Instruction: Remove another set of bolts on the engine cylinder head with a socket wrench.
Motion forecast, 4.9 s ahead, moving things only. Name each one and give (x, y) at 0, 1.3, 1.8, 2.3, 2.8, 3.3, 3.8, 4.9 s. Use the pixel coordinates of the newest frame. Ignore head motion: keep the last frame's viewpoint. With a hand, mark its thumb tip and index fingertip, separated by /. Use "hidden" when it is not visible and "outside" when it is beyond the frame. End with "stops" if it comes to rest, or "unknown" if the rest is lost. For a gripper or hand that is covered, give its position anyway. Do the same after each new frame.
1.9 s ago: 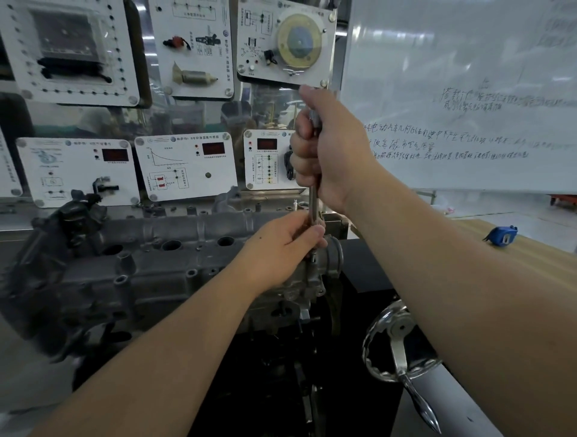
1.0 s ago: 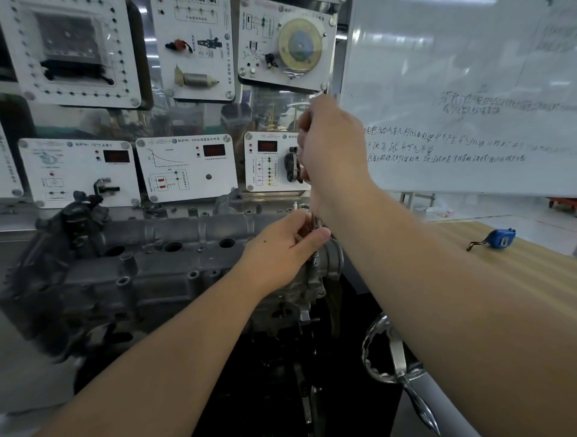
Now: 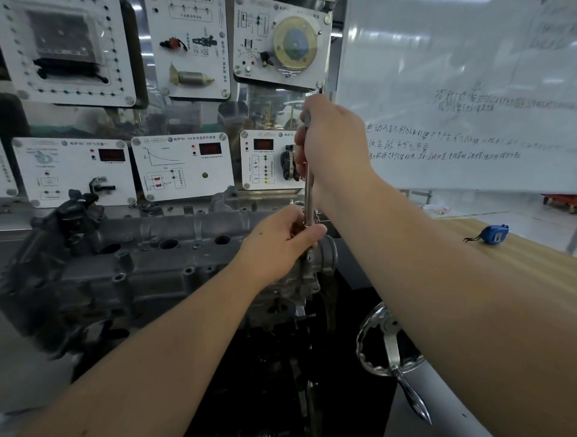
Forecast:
steel socket extension bar with bit: (308, 182) (309, 182) (311, 183) (311, 184) (315, 185) (314, 180) (317, 185) (391, 205)
left hand: (321, 222)/(312, 231) (315, 222)/(321, 226) (317, 224)/(322, 232) (318, 226)/(321, 230) (322, 227)/(322, 231) (323, 223)/(315, 235) (325, 229)/(306, 236) (316, 246)/(318, 237)
right hand: (307, 119)/(306, 119) (292, 108)/(305, 131) (299, 106)/(309, 131) (299, 116)/(310, 137) (310, 110)/(314, 138) (316, 104)/(301, 124) (325, 96)/(315, 138) (413, 106)/(391, 163)

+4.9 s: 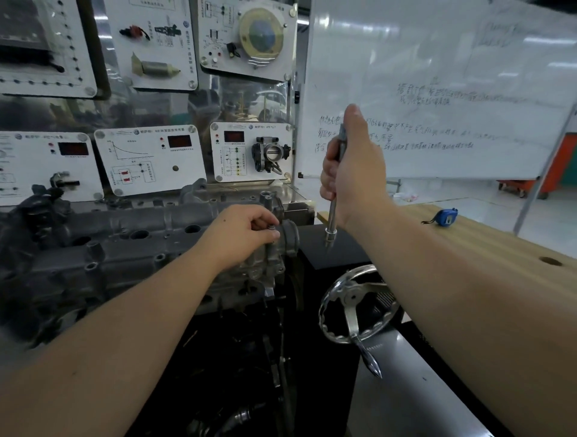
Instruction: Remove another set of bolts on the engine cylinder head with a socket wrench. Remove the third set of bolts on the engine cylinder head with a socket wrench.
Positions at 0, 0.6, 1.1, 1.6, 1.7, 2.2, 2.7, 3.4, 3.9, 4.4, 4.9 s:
steel socket extension bar with bit: (336, 191) (464, 248) (558, 352) outside outside outside outside outside (289, 228) (174, 160) (164, 176)
long dark cylinder head bolt: (273, 228) (299, 205) (527, 339) (561, 357) (576, 359) hidden hidden hidden hidden hidden hidden
left hand: (279, 230)/(281, 222) (304, 186)/(301, 179) (521, 333)/(507, 333) (553, 351)/(545, 358) (564, 353)/(556, 358) outside outside outside (291, 249)/(279, 274) (126, 154)/(141, 188) (76, 133)/(124, 172)
right hand: (351, 105)/(334, 155) (487, 143)/(462, 193) outside outside outside outside outside outside (294, 154)/(295, 172) (179, 90)/(167, 122) (160, 110)/(155, 140)

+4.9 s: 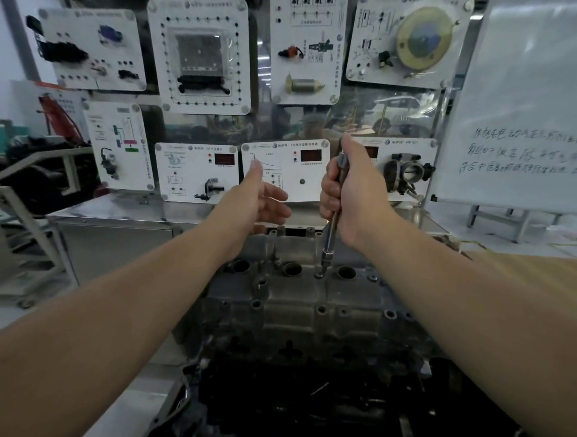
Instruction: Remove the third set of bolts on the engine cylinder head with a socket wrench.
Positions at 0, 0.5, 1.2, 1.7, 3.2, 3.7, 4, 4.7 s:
steel socket extension bar with bit: (334, 214) (335, 218) (321, 216) (323, 216) (321, 211) (329, 216) (328, 214) (313, 233)
left hand: (256, 162)/(286, 201) (310, 198)/(320, 226) (333, 246)/(326, 253) (335, 245)/(321, 258) (334, 244)/(326, 253) (336, 246)/(319, 256) (334, 246)/(325, 255) (339, 251)/(327, 255)
right hand: (342, 140)/(336, 175) (350, 142)/(340, 181) (308, 152)/(310, 182) (318, 161)/(319, 170) (313, 145)/(305, 158) (333, 142)/(330, 162) (338, 142)/(319, 163) (312, 142)/(308, 168)

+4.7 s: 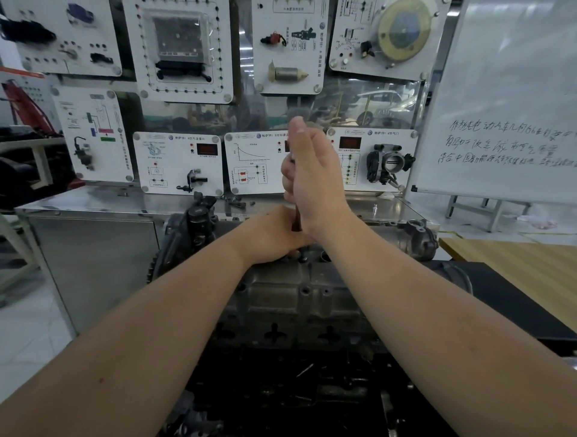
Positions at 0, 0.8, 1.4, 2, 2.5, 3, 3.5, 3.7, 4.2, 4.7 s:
steel socket extension bar with bit: (297, 216) (309, 207) (307, 203) (307, 207) (306, 199) (305, 197) (303, 202) (304, 200) (301, 196) (306, 197)
left hand: (322, 234)/(311, 239) (320, 231)/(306, 245) (319, 227)/(304, 244) (321, 231)/(314, 237) (314, 236)/(311, 240) (312, 233)/(314, 236) (319, 231)/(312, 235) (313, 233)/(315, 233) (319, 232)/(299, 237) (315, 232)/(302, 235)
right hand: (293, 124)/(290, 151) (317, 127)/(310, 148) (314, 126)/(308, 143) (313, 125)/(311, 146) (317, 121)/(294, 147) (305, 129)/(287, 146) (303, 130)/(287, 150) (297, 141)/(297, 155) (301, 129)/(284, 150) (311, 128)/(292, 149)

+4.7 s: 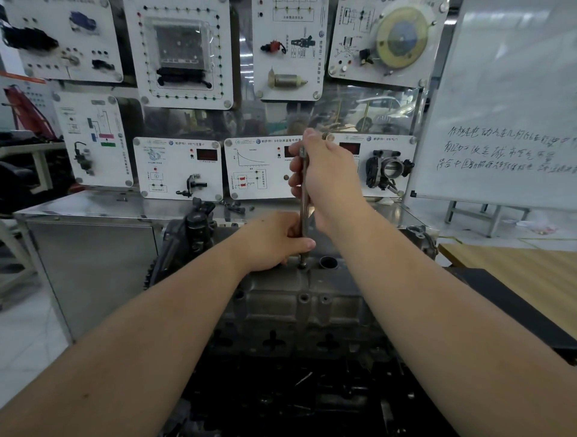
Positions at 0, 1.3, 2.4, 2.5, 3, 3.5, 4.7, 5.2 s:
left hand: (314, 238)/(301, 242) (320, 238)/(314, 236) (314, 239)/(309, 241) (317, 239)/(306, 241) (314, 239)/(299, 243) (313, 240)/(309, 241) (312, 245)/(311, 248) (319, 241)/(306, 243)
right hand: (310, 134)/(291, 155) (305, 141)/(290, 157) (313, 138)/(301, 151) (307, 144)/(296, 152) (311, 139)/(298, 152) (295, 153)/(299, 161) (306, 141)/(303, 166) (298, 146)/(287, 156)

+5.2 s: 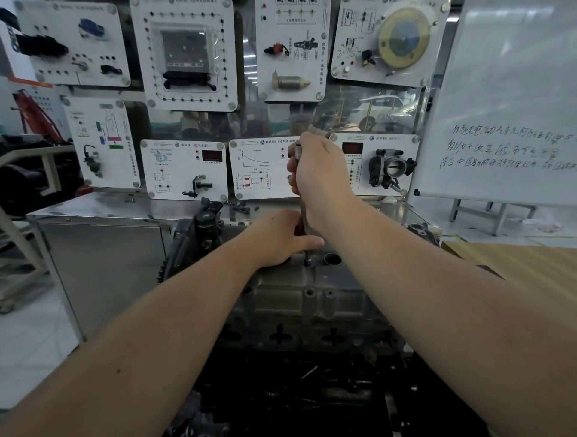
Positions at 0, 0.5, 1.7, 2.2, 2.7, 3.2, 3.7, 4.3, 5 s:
right hand: (303, 147)/(292, 157) (298, 141)/(301, 154) (310, 140)/(303, 155) (315, 131)/(307, 153) (308, 133)/(301, 156) (316, 140)/(306, 156) (320, 135)/(303, 150) (316, 131)/(294, 148) (311, 126)/(303, 152)

